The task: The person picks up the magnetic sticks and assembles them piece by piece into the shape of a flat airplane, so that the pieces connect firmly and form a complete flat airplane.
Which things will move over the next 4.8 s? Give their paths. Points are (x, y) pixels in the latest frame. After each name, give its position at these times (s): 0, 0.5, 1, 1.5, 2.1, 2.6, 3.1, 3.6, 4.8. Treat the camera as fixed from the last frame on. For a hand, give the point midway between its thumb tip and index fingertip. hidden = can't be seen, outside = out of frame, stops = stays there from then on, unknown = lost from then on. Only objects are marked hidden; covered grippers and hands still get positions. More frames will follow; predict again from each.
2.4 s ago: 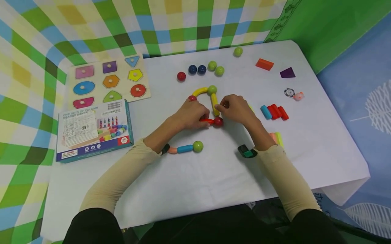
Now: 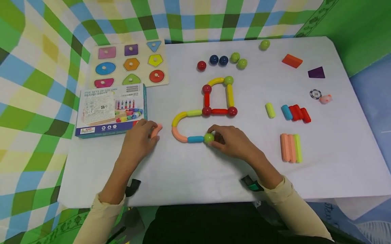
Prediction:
red magnetic ball: (202, 66) (202, 66) (202, 66) (200, 67) (220, 65) (271, 114) (265, 118) stops
curved peach stick: (155, 131) (157, 135) (157, 136) (157, 135) (158, 136) (161, 136) (161, 136) hidden (161, 137)
short lime green stick: (270, 110) (270, 110) (270, 110) (270, 110) (270, 110) (270, 110) (270, 110) (271, 105) (213, 154)
left hand: (161, 133) (161, 138) (162, 138) (161, 137) (161, 138) (164, 140) (164, 139) (183, 137) (208, 143)
right hand: (212, 140) (211, 143) (218, 85) (201, 66) (222, 67) (272, 113) (266, 116) (275, 108) (217, 155)

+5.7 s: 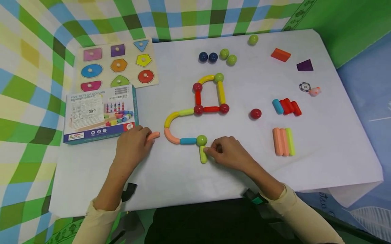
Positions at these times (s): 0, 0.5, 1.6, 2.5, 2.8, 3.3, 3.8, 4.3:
red magnetic ball: (256, 114) (256, 113) (210, 166) (201, 164) stops
curved peach stick: (151, 137) (153, 140) (151, 142) (152, 141) (153, 140) (193, 147) (211, 148) (218, 159)
short lime green stick: (203, 155) (203, 155) (206, 155) (198, 151) stops
left hand: (156, 138) (157, 141) (205, 155) (187, 143) (159, 141) (198, 147) (212, 151) (205, 168)
right hand: (212, 153) (257, 112) (209, 167) (202, 165) (205, 161) (200, 146) (213, 151) (220, 162)

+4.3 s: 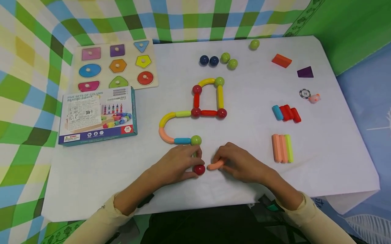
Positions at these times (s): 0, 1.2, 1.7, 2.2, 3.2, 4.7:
red magnetic ball: (199, 169) (199, 162) (198, 162) (198, 163) (203, 160) hidden
curved peach stick: (218, 165) (212, 170) (211, 170) (217, 168) stops
short lime green stick: (195, 155) (197, 147) (197, 147) (196, 146) (199, 142) (199, 142)
left hand: (203, 173) (203, 166) (203, 165) (202, 167) (206, 164) (213, 170)
right hand: (219, 167) (211, 172) (210, 173) (219, 137) (241, 104) (270, 91)

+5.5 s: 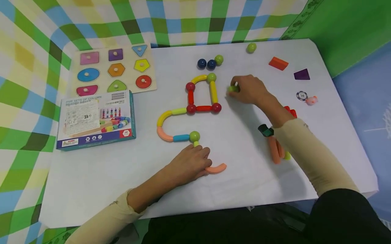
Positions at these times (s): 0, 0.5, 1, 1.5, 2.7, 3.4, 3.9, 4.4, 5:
short lime green stick: (196, 144) (197, 145) (196, 145) (195, 145) (196, 145) (195, 150) (194, 154) stops
green magnetic ball: (233, 90) (230, 162) (225, 167) stops
long straight peach stick: (274, 150) (274, 150) (274, 150) (275, 150) (224, 144) (224, 148) stops
short blue stick: (275, 116) (275, 116) (275, 116) (275, 116) (275, 116) (274, 114) (230, 120) (206, 132) (206, 133)
left hand: (211, 171) (210, 171) (209, 171) (209, 171) (209, 172) (210, 162) (198, 136) (197, 137) (203, 136)
right hand: (233, 90) (228, 162) (241, 148) (271, 144) (223, 136) (278, 115) (233, 123) (208, 135) (210, 135)

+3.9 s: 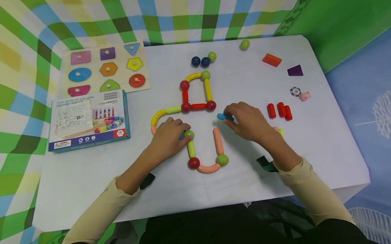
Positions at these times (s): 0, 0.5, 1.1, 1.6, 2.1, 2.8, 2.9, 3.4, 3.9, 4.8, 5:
long straight peach stick: (218, 141) (218, 141) (218, 141) (218, 141) (218, 141) (218, 141) (218, 141) (218, 141) (219, 148) (216, 154) (215, 155)
short blue stick: (225, 117) (201, 130) (201, 131) (201, 133) (201, 133) (201, 133) (201, 133) (201, 133) (201, 132) hidden hidden
green magnetic ball: (212, 56) (212, 56) (212, 56) (212, 56) (212, 57) (218, 62) (220, 72) (213, 127) (213, 129) (215, 133) (215, 135)
left hand: (193, 135) (192, 135) (198, 134) (198, 135) (198, 136) (198, 137) (198, 136) (198, 136) (199, 136) (218, 135) (217, 136)
right hand: (227, 120) (203, 133) (205, 133) (213, 128) (218, 56) (218, 65) (219, 74) (214, 128) (220, 132) (219, 144) (219, 143)

